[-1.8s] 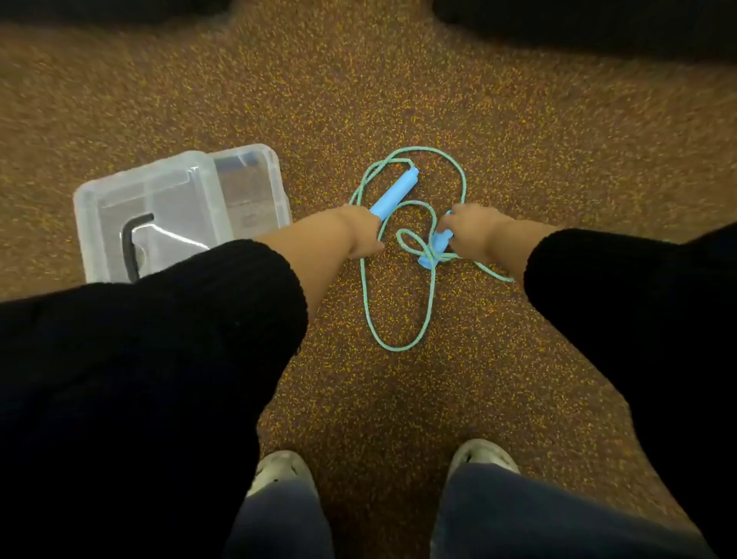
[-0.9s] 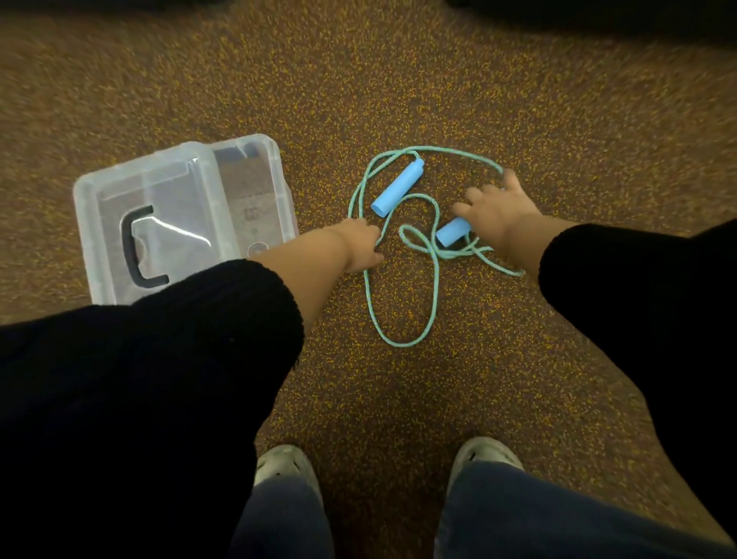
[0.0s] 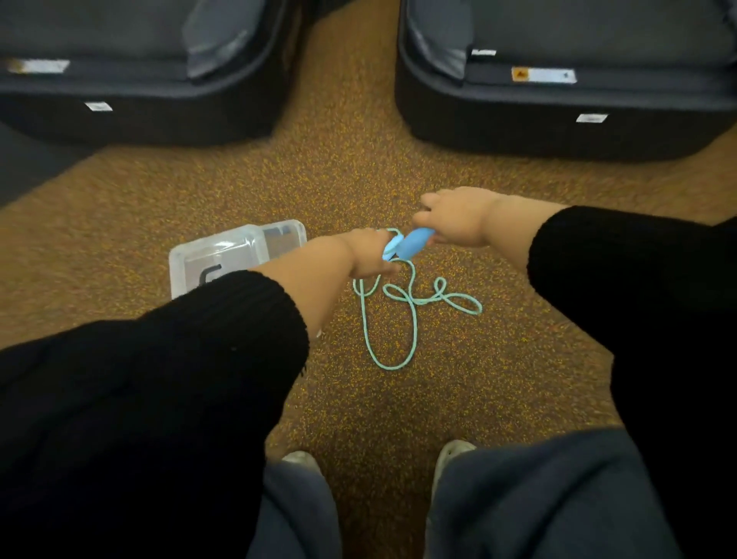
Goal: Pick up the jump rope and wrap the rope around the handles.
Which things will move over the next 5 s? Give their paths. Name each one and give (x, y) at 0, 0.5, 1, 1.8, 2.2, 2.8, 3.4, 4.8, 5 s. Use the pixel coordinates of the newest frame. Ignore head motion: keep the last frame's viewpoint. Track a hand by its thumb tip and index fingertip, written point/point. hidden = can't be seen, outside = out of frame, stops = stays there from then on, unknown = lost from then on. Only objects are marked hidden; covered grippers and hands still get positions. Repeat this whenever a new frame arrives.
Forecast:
jump rope with blue handles: (410, 254) (380, 300) (366, 300) (353, 228) (344, 237) (359, 222) (384, 260) (399, 234) (399, 205)
left hand: (399, 267)/(382, 243) (413, 285)/(422, 285) (396, 290)/(397, 288) (338, 95)/(378, 119) (322, 133)/(357, 160) (360, 169)/(339, 135) (404, 153)/(442, 198) (385, 139)/(421, 144) (366, 119)/(395, 116)
right hand: (428, 241)/(417, 224) (392, 309)/(380, 262) (400, 257)/(395, 237) (373, 176)/(394, 192) (355, 243)/(383, 265) (385, 296)/(395, 306) (377, 187)/(426, 208) (391, 200)/(393, 212) (364, 228)/(368, 243)

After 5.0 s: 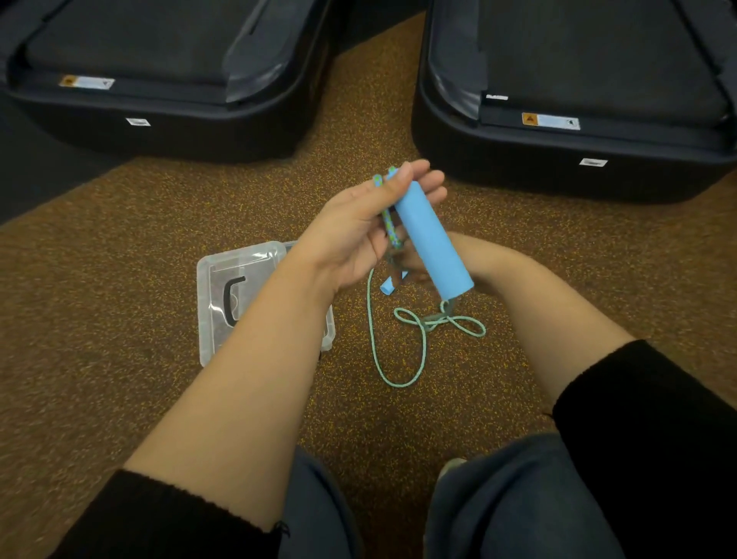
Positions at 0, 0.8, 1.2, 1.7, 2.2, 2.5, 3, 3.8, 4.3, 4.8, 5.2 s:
jump rope with blue handles: (428, 244) (379, 266) (414, 296) (410, 279) (403, 277) (408, 270) (416, 256) (399, 236) (438, 233) (469, 304) (474, 302)
left hand: (407, 174)/(432, 173) (396, 207)/(405, 208) (421, 185)/(463, 258) (429, 183)/(472, 225) (421, 182)/(465, 227) (418, 177)/(479, 219) (395, 162)/(458, 185) (335, 148)/(412, 166) (376, 122)/(447, 157) (448, 145)/(538, 234) (456, 130)/(547, 260)
right hand: (394, 260)/(398, 274) (407, 257)/(448, 278) (429, 206)/(479, 227) (426, 168)/(421, 209) (412, 170)/(423, 222) (409, 211)/(416, 238) (416, 251)/(423, 258) (393, 296)/(431, 335) (447, 346)/(526, 357) (472, 216)/(523, 249) (444, 118)/(537, 156)

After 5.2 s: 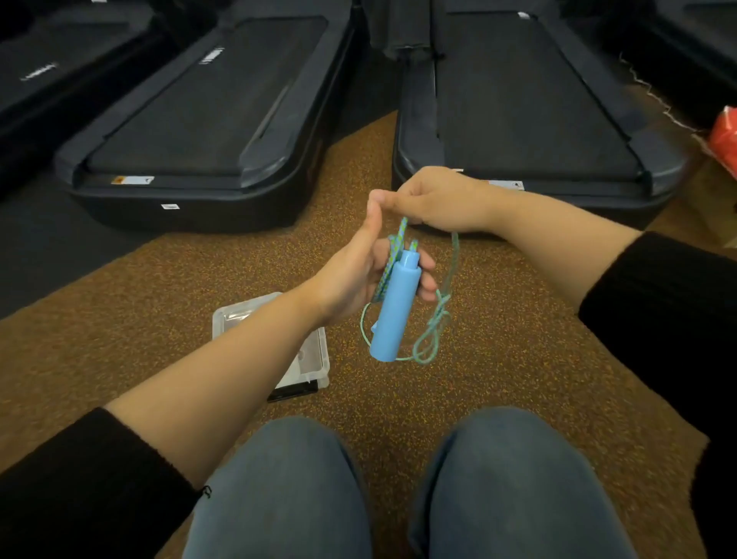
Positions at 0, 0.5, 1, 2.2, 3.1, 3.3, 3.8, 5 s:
jump rope with blue handles: (397, 302) (386, 301) (371, 261) (379, 304) (379, 319) (382, 318) (377, 278) (386, 313)
left hand: (373, 203)/(436, 272) (407, 208)/(424, 249) (352, 192)/(401, 207) (361, 229)/(398, 283) (394, 275)/(398, 307) (394, 273)/(401, 304) (377, 219)/(390, 231) (412, 266)/(405, 318)

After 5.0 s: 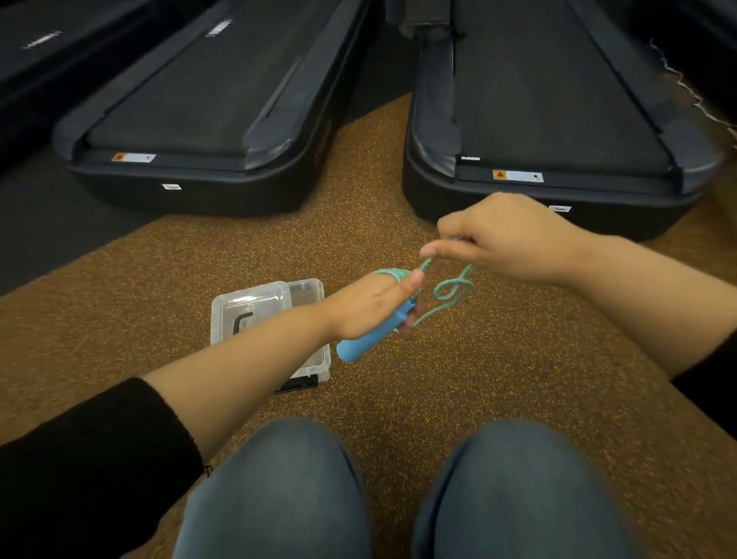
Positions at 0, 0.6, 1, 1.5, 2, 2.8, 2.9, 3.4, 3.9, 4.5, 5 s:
jump rope with blue handles: (394, 316) (422, 312) (429, 290) (389, 238) (373, 246) (390, 235) (394, 234) (421, 271) (412, 295) (397, 246) (394, 242)
left hand: (426, 264)/(414, 320) (420, 222)/(488, 290) (382, 189)/(471, 247) (327, 162)/(412, 190) (306, 185)/(382, 198) (328, 179)/(396, 191) (342, 176)/(400, 189) (381, 201)/(451, 235) (410, 222)/(448, 263) (341, 172)/(414, 200) (346, 180)/(403, 200)
right hand: (420, 249)/(469, 248) (397, 217)/(429, 251) unknown

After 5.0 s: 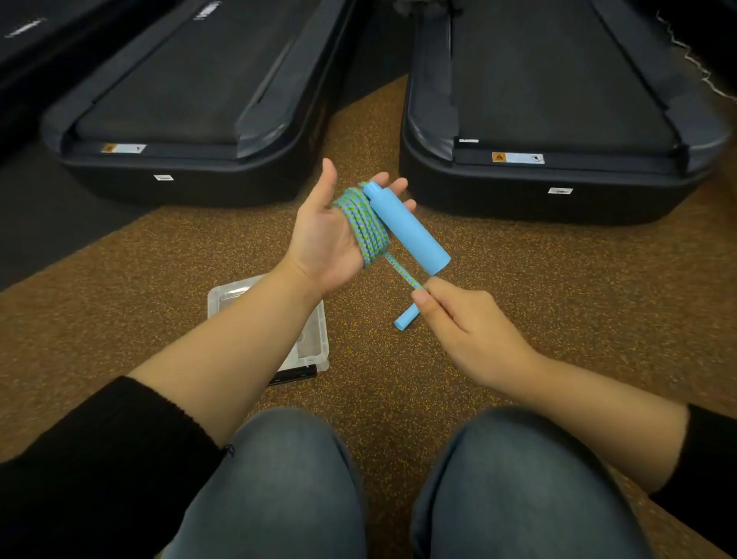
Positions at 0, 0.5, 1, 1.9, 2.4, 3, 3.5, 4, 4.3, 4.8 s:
jump rope with blue handles: (386, 228) (386, 222) (375, 229) (409, 297) (425, 257) (396, 217) (386, 240) (404, 289) (409, 308) (415, 312)
left hand: (335, 163)/(395, 183) (330, 164)/(395, 179) (310, 169)/(376, 179) (375, 188)/(453, 274) (352, 155)/(456, 214) (331, 133)/(415, 162) (345, 172)/(408, 207) (384, 206)/(453, 266) (391, 208)/(450, 296) (400, 191)/(461, 294)
right hand: (413, 292)/(432, 321) (410, 276)/(441, 296) (422, 290)/(451, 306) (385, 229)/(414, 239) (402, 244)/(412, 257) (409, 293)/(415, 331) (419, 284)/(436, 305) (401, 240)/(425, 250) (378, 222)/(434, 250) (371, 195)/(431, 222)

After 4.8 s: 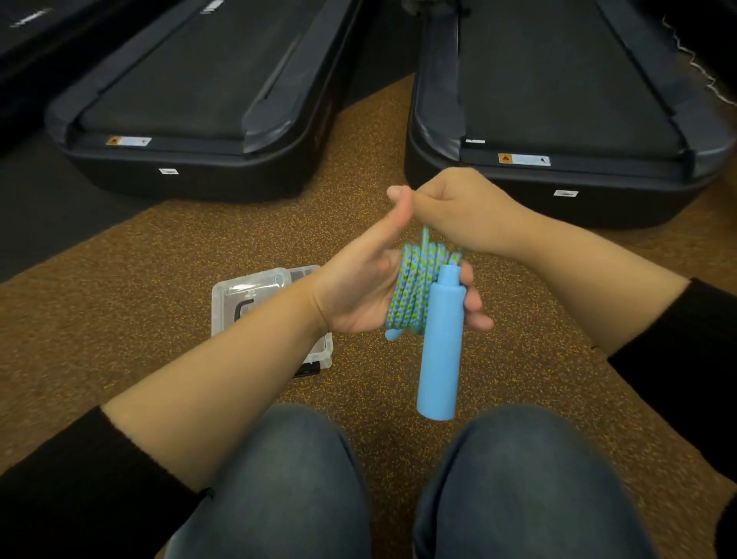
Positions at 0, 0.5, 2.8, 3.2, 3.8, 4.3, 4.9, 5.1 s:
jump rope with blue handles: (430, 309) (429, 226) (458, 269) (428, 222) (406, 229) (424, 294) (429, 307) (422, 293)
left hand: (420, 187)/(478, 292) (362, 117)/(457, 176) (362, 129)/(500, 221) (318, 126)/(439, 158) (332, 146)/(425, 188) (404, 179)/(483, 278) (404, 179)/(473, 300) (388, 170)/(464, 272)
right hand: (387, 191)/(447, 219) (395, 255)/(415, 289) unknown

